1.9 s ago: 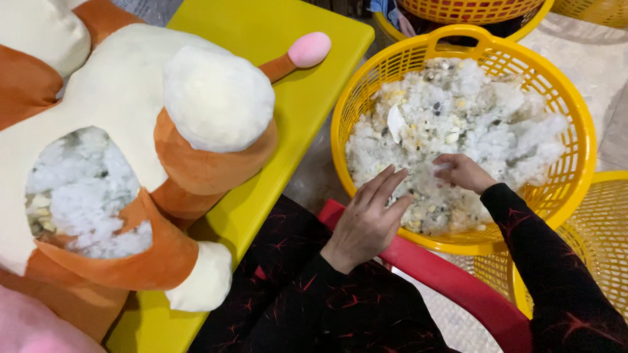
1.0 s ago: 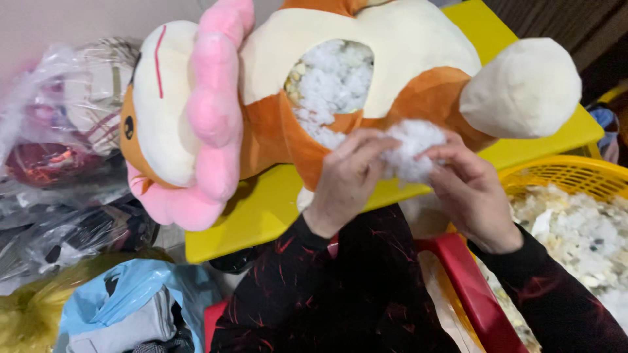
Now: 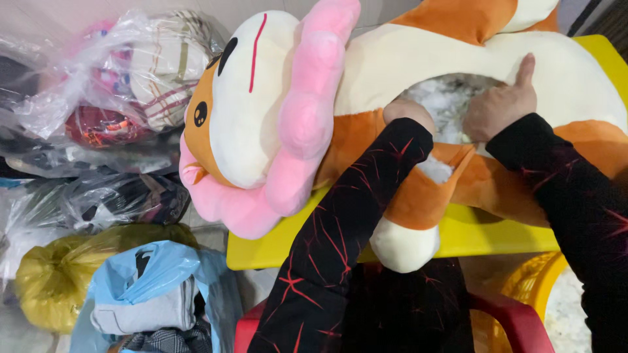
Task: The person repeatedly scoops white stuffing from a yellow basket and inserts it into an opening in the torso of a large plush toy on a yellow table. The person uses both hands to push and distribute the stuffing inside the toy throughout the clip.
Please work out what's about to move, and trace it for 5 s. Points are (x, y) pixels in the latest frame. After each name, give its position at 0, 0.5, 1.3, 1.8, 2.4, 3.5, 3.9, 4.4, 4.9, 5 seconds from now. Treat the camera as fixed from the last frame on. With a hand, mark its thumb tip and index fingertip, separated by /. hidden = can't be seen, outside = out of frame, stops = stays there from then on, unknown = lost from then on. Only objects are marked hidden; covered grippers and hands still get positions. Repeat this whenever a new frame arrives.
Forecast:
orange and cream plush lion with pink mane: (442, 123) (434, 120) (418, 110) (418, 110) (418, 110) (440, 121) (437, 115) (429, 117) (450, 123) (451, 127)
clump of white stuffing: hidden hidden hidden hidden outside (471, 113) (450, 112) hidden hidden hidden
left hand: (421, 131)/(414, 121) (423, 106)/(413, 102) outside outside outside (451, 132)/(469, 87) (436, 150)/(440, 129) (404, 114)/(392, 92) (438, 153)/(456, 129) (446, 169)/(472, 140)
right hand: (473, 122)/(491, 131) (463, 110)/(470, 106) outside (602, 331)/outside outside (493, 103)/(508, 79) (462, 145)/(456, 118) (474, 99)/(476, 106) (517, 152)/(523, 128) (522, 200)/(525, 179)

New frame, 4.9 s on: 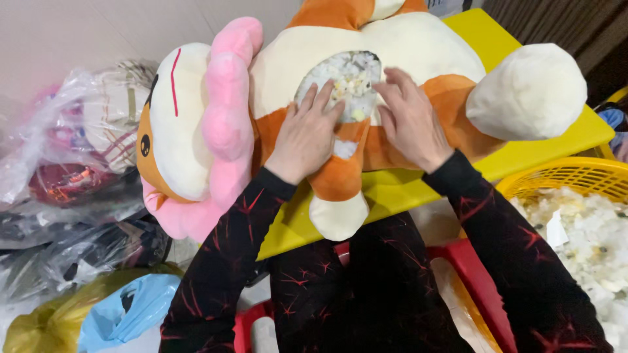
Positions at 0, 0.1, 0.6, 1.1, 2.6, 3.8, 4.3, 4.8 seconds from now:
orange and cream plush lion with pink mane: (339, 103) (339, 106) (322, 99) (316, 97) (324, 108) (323, 101) stops
clump of white stuffing: hidden hidden hidden hidden hidden hidden (584, 301) (549, 253)
left hand: (328, 129)/(338, 106) (334, 139)/(347, 111) (435, 180)/(446, 88) (402, 155)/(403, 110) (463, 214)/(471, 196) (571, 277)/(576, 261) (576, 276)/(577, 255) (548, 256)/(556, 224)
right hand: (382, 112)/(376, 92) (396, 150)/(389, 131) (499, 170)/(522, 135) (449, 181)/(489, 138) (490, 190)/(478, 149) (555, 320)/(569, 288) (584, 307)/(577, 296) (556, 276)/(550, 264)

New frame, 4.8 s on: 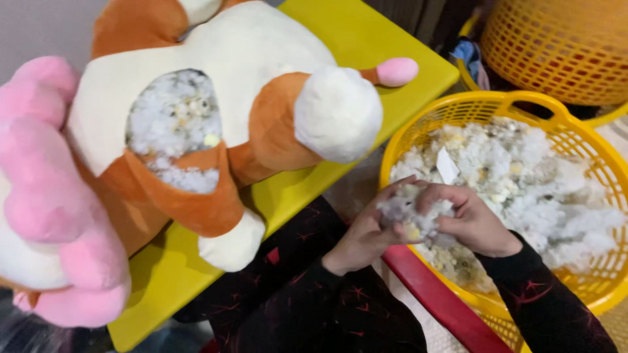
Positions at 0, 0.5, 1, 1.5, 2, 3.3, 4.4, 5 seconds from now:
orange and cream plush lion with pink mane: (175, 127) (188, 128) (200, 121) (206, 122) (207, 122) (179, 127) (187, 119) (177, 132)
clump of white stuffing: (414, 211) (141, 127) (175, 117) (177, 114) hidden hidden hidden hidden
left hand: (402, 223)/(411, 183) (133, 144)/(124, 121) (181, 135)/(172, 105) (193, 138)/(192, 134) (177, 134)/(182, 135) (154, 187)/(157, 162) (183, 139)/(183, 126) (418, 213)/(426, 201)
right hand: (431, 226)/(423, 217) (180, 147)/(159, 140) (205, 145)/(184, 132) (184, 140)/(174, 126) (208, 167)/(245, 142) (225, 161)/(218, 143) (213, 153)/(239, 116) (461, 212)/(462, 194)

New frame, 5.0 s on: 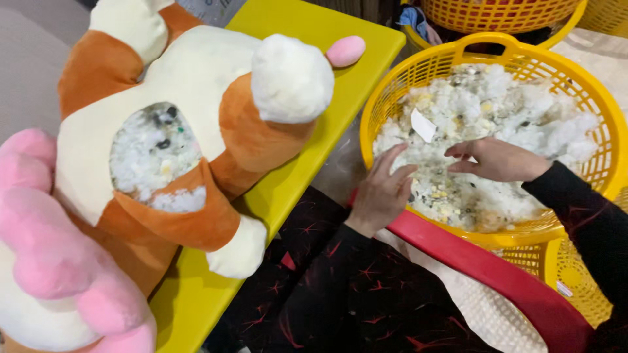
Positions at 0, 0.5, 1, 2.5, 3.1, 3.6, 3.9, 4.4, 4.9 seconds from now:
orange and cream plush lion with pink mane: (157, 157) (157, 157) (157, 157) (157, 157) (157, 157) (157, 157) (164, 161) (169, 163) (192, 148)
large clump of white stuffing: hidden hidden hidden (474, 157) (359, 192) (164, 127) (158, 147) (152, 148) (180, 141)
left hand: (408, 179)/(412, 166) (442, 206)/(444, 191) (439, 203)/(440, 191) (423, 160)/(422, 149) (356, 227)/(306, 173) (152, 180)/(130, 156) (167, 196)/(133, 156) (196, 196)/(168, 169) (199, 173)/(175, 170)
right hand: (450, 174)/(449, 158) (461, 225)/(456, 212) (465, 217)/(456, 197) (555, 153)/(566, 141) (392, 220)/(381, 155) (187, 130)/(179, 113) (200, 146)/(163, 128) (174, 162)/(168, 148) (212, 128)/(224, 127)

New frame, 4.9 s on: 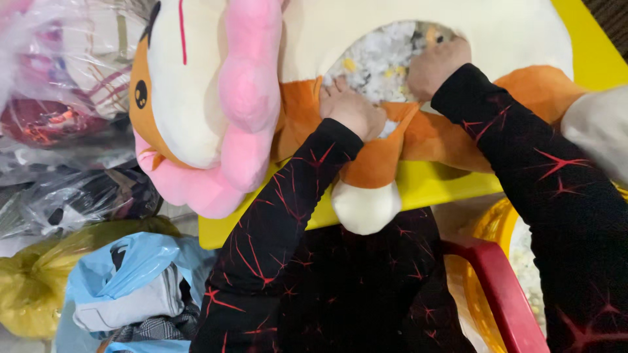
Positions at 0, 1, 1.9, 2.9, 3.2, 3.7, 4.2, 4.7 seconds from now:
orange and cream plush lion with pink mane: (383, 78) (378, 66) (397, 78) (393, 77) stops
left hand: (378, 108)/(351, 86) (385, 95)/(373, 61) (379, 88)/(391, 58) (397, 72)/(399, 43) (496, 151)/(526, 121) (604, 327)/(623, 319) (589, 320)/(600, 308) (586, 311)/(598, 299)
right hand: (420, 74)/(428, 82) (390, 119)/(408, 75) (427, 112)/(434, 89) (457, 118)/(447, 90) (605, 278)/(605, 257) outside/(590, 341) (538, 351)/(540, 338) (554, 346)/(553, 339)

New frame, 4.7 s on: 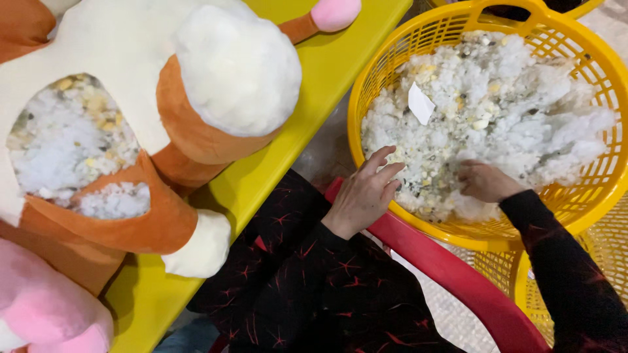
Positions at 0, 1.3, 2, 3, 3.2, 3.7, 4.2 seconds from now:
orange and cream plush lion with pink mane: (74, 147) (74, 147) (78, 139) (133, 97) (147, 98) (58, 142) (54, 152)
clump of white stuffing: hidden (423, 155) (37, 133) (109, 85) hidden hidden hidden
left hand: (399, 184)/(404, 167) (415, 170)/(401, 134) (32, 146)/outside (124, 126)/(115, 121) (131, 129)/(113, 120) (84, 167)/(45, 131) (394, 189)/(396, 167)
right hand: (462, 192)/(461, 186) (458, 171)/(451, 124) (63, 123)/(4, 96) (145, 77)/(155, 72) (144, 67)/(159, 66) (230, 175)/(196, 156) (437, 169)/(434, 141)

